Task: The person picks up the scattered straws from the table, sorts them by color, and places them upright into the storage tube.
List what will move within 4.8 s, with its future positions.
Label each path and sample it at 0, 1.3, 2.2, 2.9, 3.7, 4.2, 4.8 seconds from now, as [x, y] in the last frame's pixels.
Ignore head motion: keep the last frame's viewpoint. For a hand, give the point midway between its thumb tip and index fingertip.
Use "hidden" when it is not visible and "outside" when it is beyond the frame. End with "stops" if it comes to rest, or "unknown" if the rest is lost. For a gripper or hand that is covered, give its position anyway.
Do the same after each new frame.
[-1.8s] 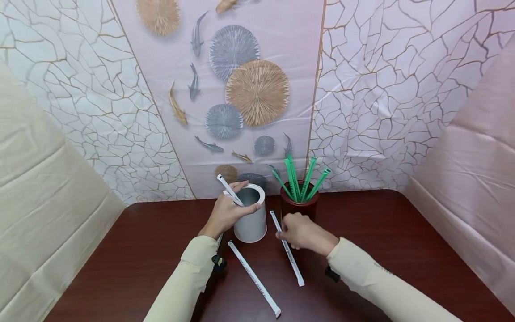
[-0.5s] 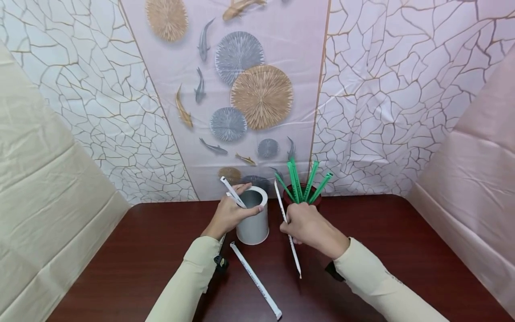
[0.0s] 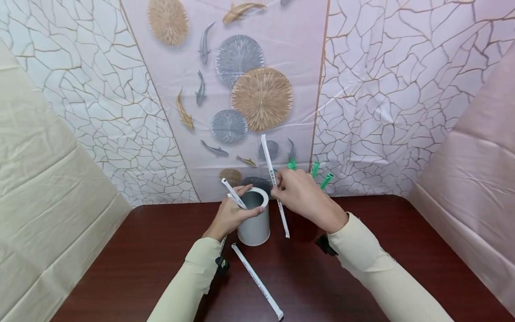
white paper-wrapped straw: [275, 186] [247, 187] stops
white paper-wrapped straw: [222, 248] [222, 248] [222, 248] [222, 248] [223, 256] [225, 257] [213, 230]
left hand: [263, 196] [262, 195] [250, 201] [230, 215] [227, 250] [230, 252] [221, 225]
right hand: [284, 189] [263, 185] [259, 196] [250, 196] stops

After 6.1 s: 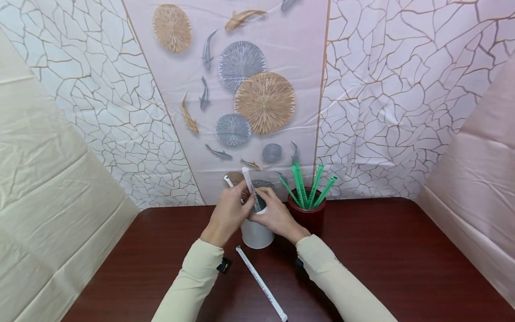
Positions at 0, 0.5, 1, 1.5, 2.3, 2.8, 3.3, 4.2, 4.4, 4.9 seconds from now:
white paper-wrapped straw: [251, 188] [267, 201] stops
white paper-wrapped straw: [262, 284] [262, 284] [262, 284] [261, 284] [233, 277] [231, 205] [253, 173] [257, 190] stops
left hand: [260, 192] [261, 191] [236, 223] [253, 265] [243, 254] [237, 183] [259, 157] [257, 167] [240, 163] [241, 201]

